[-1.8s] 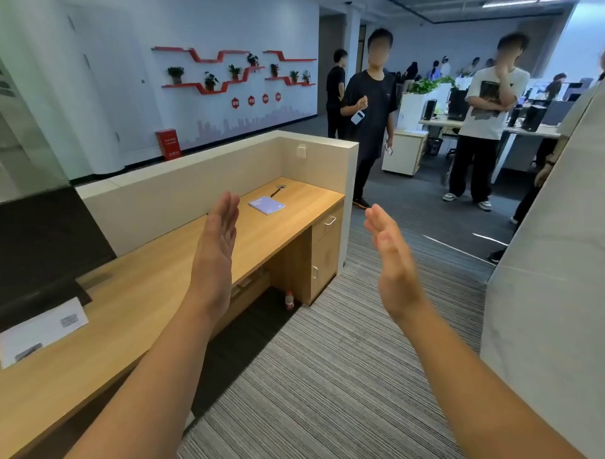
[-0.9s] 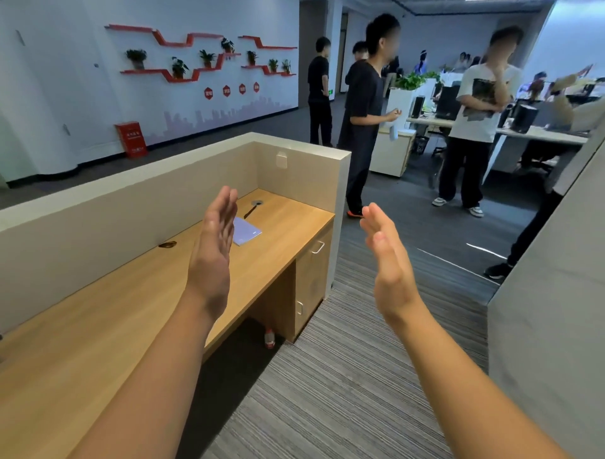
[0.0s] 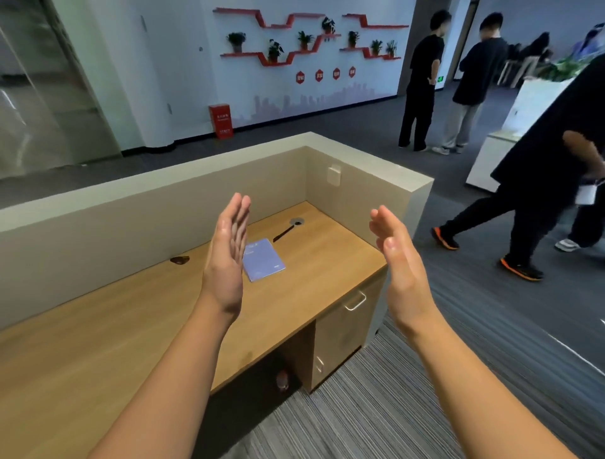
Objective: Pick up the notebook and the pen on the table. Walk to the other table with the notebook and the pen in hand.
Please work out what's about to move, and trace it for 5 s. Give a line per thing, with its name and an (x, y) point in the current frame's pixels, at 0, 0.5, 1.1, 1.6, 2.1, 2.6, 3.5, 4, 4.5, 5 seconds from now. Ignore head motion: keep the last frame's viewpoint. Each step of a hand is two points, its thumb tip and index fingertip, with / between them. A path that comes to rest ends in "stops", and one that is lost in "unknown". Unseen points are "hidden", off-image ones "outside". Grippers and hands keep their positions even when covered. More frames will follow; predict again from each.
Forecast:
purple spiral notebook: (262, 259) (262, 259) (262, 259) (262, 259) (262, 259) (260, 259) (271, 218) (287, 176) (304, 164) (350, 158)
black pen: (284, 233) (284, 233) (284, 233) (284, 233) (284, 233) (284, 232) (302, 199) (319, 157) (344, 143) (391, 137)
left hand: (224, 220)/(242, 194) (217, 176)/(227, 161) (217, 169)/(221, 161) (238, 197)/(240, 190) (253, 231)/(249, 230) (259, 261)/(239, 264) (260, 220)/(259, 212) (275, 177)/(271, 169) (290, 164)/(288, 154) (335, 154)/(334, 145)
right hand: (384, 235)/(377, 207) (318, 170)/(315, 157) (295, 160)/(288, 154) (296, 181)/(289, 179) (289, 217)/(283, 213) (287, 232)/(281, 231) (303, 199)/(302, 202) (321, 159)/(317, 157) (344, 145)/(340, 144) (392, 138)/(387, 139)

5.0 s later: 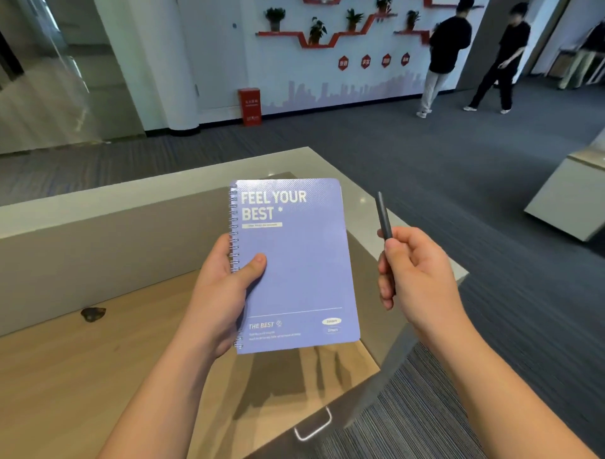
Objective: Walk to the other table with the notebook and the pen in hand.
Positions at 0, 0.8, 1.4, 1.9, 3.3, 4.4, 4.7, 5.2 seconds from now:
purple spiral notebook: (294, 265) (472, 245) (457, 173) (430, 147) (336, 140) (329, 149) (331, 156) (329, 168)
black pen: (388, 238) (551, 212) (513, 141) (464, 115) (332, 110) (311, 119) (312, 126) (308, 142)
left hand: (261, 257)/(262, 239) (444, 238)/(442, 223) (438, 173)/(434, 162) (419, 149)/(413, 138) (334, 143)/(330, 134) (334, 148)/(329, 143) (335, 155)/(329, 151) (333, 168)/(328, 165)
right hand: (389, 241)/(377, 241) (546, 216)/(534, 215) (507, 149)/(503, 146) (458, 120)/(459, 117) (332, 113)/(331, 112) (312, 120)/(314, 119) (313, 127)/(315, 125) (310, 141)/(308, 143)

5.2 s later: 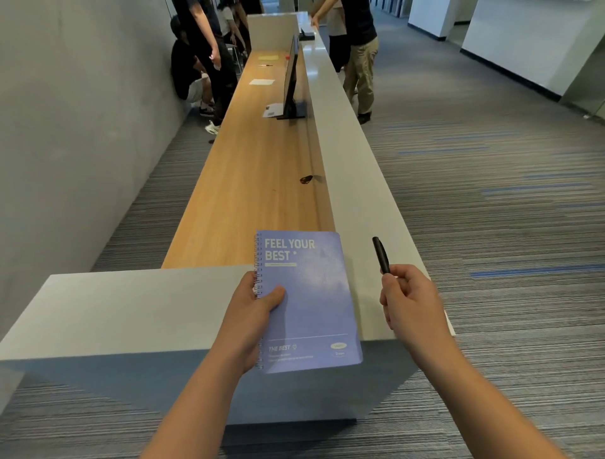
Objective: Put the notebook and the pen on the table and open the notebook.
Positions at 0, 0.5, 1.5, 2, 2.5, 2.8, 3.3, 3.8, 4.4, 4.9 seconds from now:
purple spiral notebook: (305, 299) (305, 301) (307, 305) (303, 302) (302, 301) (266, 306) (258, 309) (233, 311) stops
black pen: (387, 274) (375, 281) (370, 286) (372, 284) (379, 286) (378, 288) (367, 280) (358, 289) stops
left hand: (281, 287)/(281, 272) (281, 287)/(278, 278) (283, 296)/(265, 269) (329, 358)/(324, 321) (300, 321)/(305, 324) (205, 324)/(224, 337) (185, 366)/(209, 379) (240, 379)/(240, 398) (300, 364)/(294, 303) (278, 364)/(274, 307)
right hand: (386, 274)/(380, 270) (374, 280)/(372, 278) (367, 283)/(367, 280) (372, 285)/(369, 282) (379, 288)/(374, 285) (378, 288)/(374, 284) (367, 281)/(365, 275) (355, 285)/(359, 291) (353, 291)/(365, 286) (316, 328)/(320, 319)

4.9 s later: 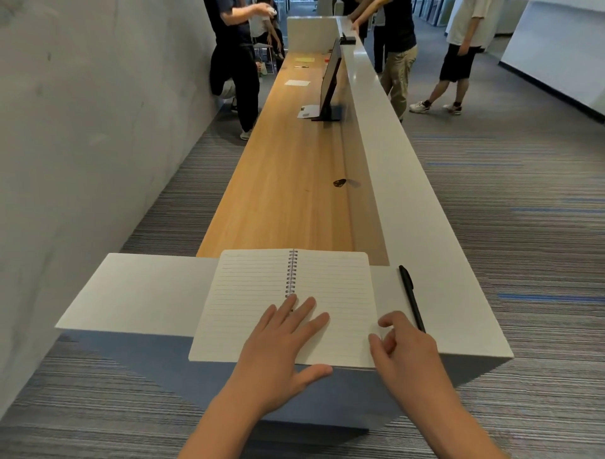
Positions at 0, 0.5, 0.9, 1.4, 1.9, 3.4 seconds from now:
black pen: (412, 299) (406, 301) (373, 300) (358, 297) stops
left hand: (333, 365)/(328, 307) (330, 368)/(325, 308) (327, 368)/(322, 308) (310, 365)/(294, 290) (285, 368)/(258, 295) (278, 366)/(260, 296)
right hand: (369, 334)/(374, 325) (403, 305)/(411, 298) (374, 303)/(378, 299) (346, 323)/(362, 290) (295, 369)/(302, 334) (377, 310)/(384, 297)

